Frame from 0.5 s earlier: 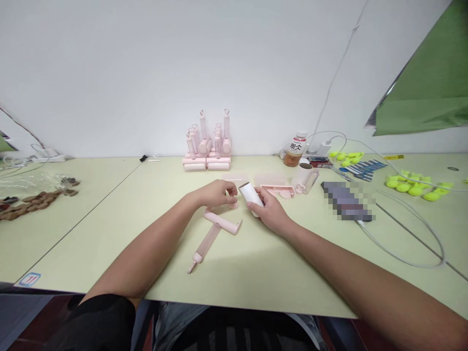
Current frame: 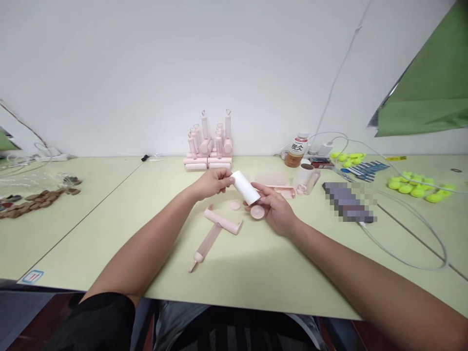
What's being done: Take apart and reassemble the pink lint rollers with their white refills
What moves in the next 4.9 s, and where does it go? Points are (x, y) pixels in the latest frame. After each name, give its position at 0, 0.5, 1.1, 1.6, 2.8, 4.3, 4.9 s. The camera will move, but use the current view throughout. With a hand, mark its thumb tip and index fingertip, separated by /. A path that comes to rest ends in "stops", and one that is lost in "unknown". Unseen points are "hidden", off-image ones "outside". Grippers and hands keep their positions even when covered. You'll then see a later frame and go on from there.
white refill roll: (245, 187) (221, 172) (213, 176) stops
pink roller head bracket: (223, 221) (223, 221) (223, 221) (223, 221) (228, 197) (225, 187) (243, 190)
translucent pink handle tube: (209, 240) (209, 240) (209, 240) (209, 240) (229, 223) (248, 217) (240, 223)
pink heart-loop handle plug: (196, 261) (196, 261) (196, 261) (196, 261) (235, 247) hidden hidden
round pink end cap: (257, 212) (254, 236) (245, 205) hidden hidden hidden hidden
left hand: (237, 181)/(230, 185) (215, 165)/(210, 168) (214, 170)/(213, 170) (215, 171)/(212, 175) (227, 197)/(219, 204) (230, 188)/(225, 189) (235, 189)/(234, 190)
right hand: (259, 199)/(250, 185) (257, 226)/(260, 231) (253, 210)/(246, 211) (239, 214)/(229, 206) (243, 211)/(238, 204) (247, 220)/(235, 208) (238, 229)/(231, 209)

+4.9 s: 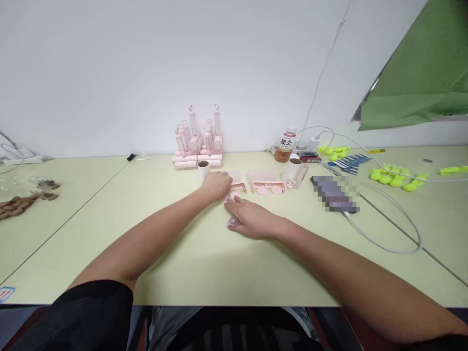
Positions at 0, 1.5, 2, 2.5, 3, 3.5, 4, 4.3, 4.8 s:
translucent pink handle tube: (232, 220) (230, 213) (231, 212) (232, 211) (234, 213) (225, 214) (231, 217) (231, 218) (198, 180)
pink heart-loop handle plug: hidden hidden hidden hidden hidden (243, 213) (239, 214) (239, 216) (245, 200)
left hand: (227, 186)/(226, 187) (221, 196)/(217, 191) (218, 193)/(213, 196) (217, 194)/(214, 196) (241, 223)/(231, 219) (220, 219)/(218, 217) (237, 222)/(229, 221) (239, 223)/(231, 225) (202, 182)/(204, 173)
right hand: (230, 226)/(222, 207) (227, 217)/(226, 207) (228, 216)/(228, 209) (229, 216)/(228, 207) (233, 219)/(232, 217) (233, 217)/(242, 221) (233, 211)/(244, 228) (235, 211)/(245, 230) (243, 191)/(244, 209)

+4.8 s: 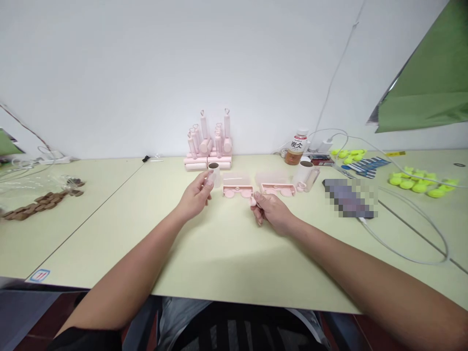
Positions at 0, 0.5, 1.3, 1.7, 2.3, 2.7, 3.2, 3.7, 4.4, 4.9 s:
pink heart-loop handle plug: (254, 201) (243, 207) (213, 165) (221, 166) (219, 184) (218, 187) (218, 187) (218, 187) (218, 187) hidden
pink lint roller frame with handle: hidden hidden hidden hidden hidden hidden hidden hidden (256, 122) (239, 194)
translucent roller cover: hidden hidden hidden hidden hidden hidden hidden hidden (266, 137) (259, 198)
white refill roll: hidden hidden hidden hidden hidden hidden hidden hidden (264, 136) (256, 198)
left hand: (212, 183)/(214, 174) (205, 185)/(200, 173) (214, 186)/(211, 180) (214, 186)/(211, 185) (214, 191)/(211, 190) (206, 189)/(202, 190) (224, 122)/(223, 115) (233, 124)/(230, 118) (247, 97)/(254, 94) (217, 195)/(217, 195)
right hand: (253, 191)/(253, 209) (241, 206)/(252, 213) (214, 168)/(220, 171) (223, 167)/(227, 172) (219, 182)/(221, 185) (222, 185)/(224, 186) (241, 229)/(236, 225) (238, 234)/(232, 227) (256, 190)/(251, 189) (256, 187)/(253, 192)

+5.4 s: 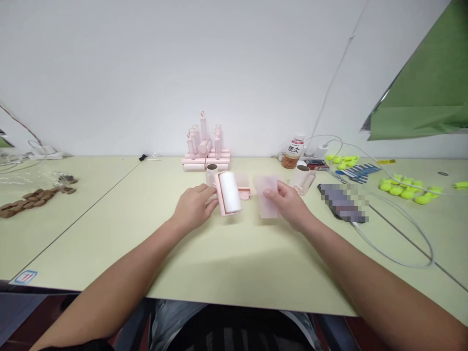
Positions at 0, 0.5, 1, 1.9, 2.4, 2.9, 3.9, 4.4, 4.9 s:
pink lint roller frame with handle: (218, 195) (215, 191) (226, 201) (227, 237) (235, 232) (234, 227) (236, 224) (240, 221) (235, 224)
translucent roller cover: (267, 197) (254, 208) (257, 208) (266, 206) hidden hidden hidden hidden hidden
white refill roll: (230, 192) (226, 186) (238, 194) (238, 212) (241, 207) (241, 201) (238, 199) stops
left hand: (215, 200)/(217, 195) (217, 196)/(216, 194) (229, 207)/(222, 204) (225, 215)/(215, 205) (229, 210)/(214, 200) (229, 199)/(230, 190) (224, 194)/(226, 192) (227, 196)/(225, 184) (225, 192)/(223, 183)
right hand: (262, 190)/(258, 188) (257, 217)/(247, 200) (249, 209)/(243, 193) (241, 217)/(239, 216) (247, 206)/(245, 206) (246, 205)/(246, 203) (245, 205)/(241, 192) (249, 200)/(248, 189) (246, 205)/(244, 197)

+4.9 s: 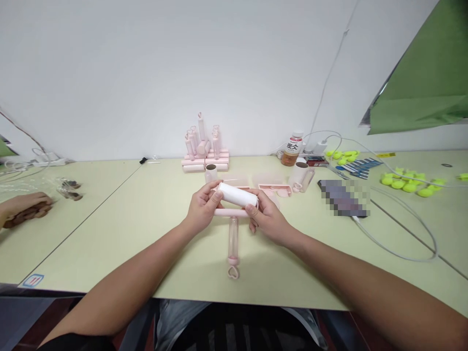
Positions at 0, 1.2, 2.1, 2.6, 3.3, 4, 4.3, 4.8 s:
pink lint roller frame with handle: (233, 222) (203, 223) stops
white refill roll: (238, 196) (239, 192) (236, 199) (239, 205) (237, 203) (249, 190) (243, 192) (235, 198)
round pink end cap: hidden (223, 179) (217, 195) (217, 206) (216, 204) (225, 208) (225, 211) (223, 212)
round pink end cap: hidden hidden (257, 204) (259, 204) (258, 203) (268, 194) (263, 197) (251, 205)
left hand: (224, 191)/(223, 183) (201, 188)/(194, 197) (218, 198)/(220, 192) (218, 204)/(223, 194) (219, 207)/(224, 196) (222, 214)/(218, 215) (225, 214)/(219, 221) (222, 194)/(218, 200)
right hand: (245, 204)/(243, 196) (246, 208)/(250, 201) (251, 202)/(248, 200) (257, 200)/(251, 203) (254, 199)/(249, 201) (266, 188)/(260, 190) (260, 192)/(256, 192) (249, 204)/(245, 196)

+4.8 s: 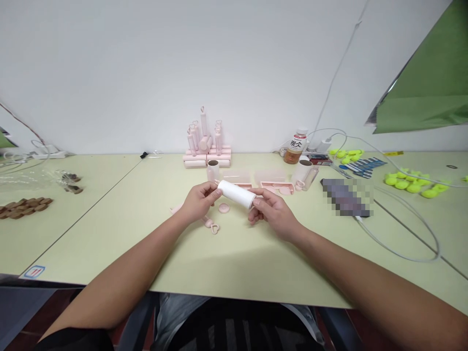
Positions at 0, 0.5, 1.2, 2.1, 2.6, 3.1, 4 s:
translucent roller cover: (252, 205) (252, 205) (252, 205) (252, 205) (265, 200) stops
white refill roll: (236, 194) (235, 195) (228, 187) (221, 179) (222, 180) (222, 180) (231, 197)
round pink end cap: (224, 208) (224, 208) (224, 208) (224, 208) (224, 208) (225, 209) (248, 216)
round pink end cap: (253, 202) (251, 205) (248, 208) hidden hidden (254, 213) (254, 213)
left hand: (223, 190)/(219, 196) (222, 191)/(219, 196) (215, 185)/(211, 191) (208, 179)/(204, 185) (208, 180)/(205, 186) (210, 180)/(205, 186) (226, 193)/(228, 193)
right hand: (251, 200)/(246, 193) (250, 202)/(245, 195) (247, 208)/(246, 199) (245, 221)/(245, 224) (250, 217)/(251, 226) (223, 243)/(217, 221) (250, 238)/(252, 232)

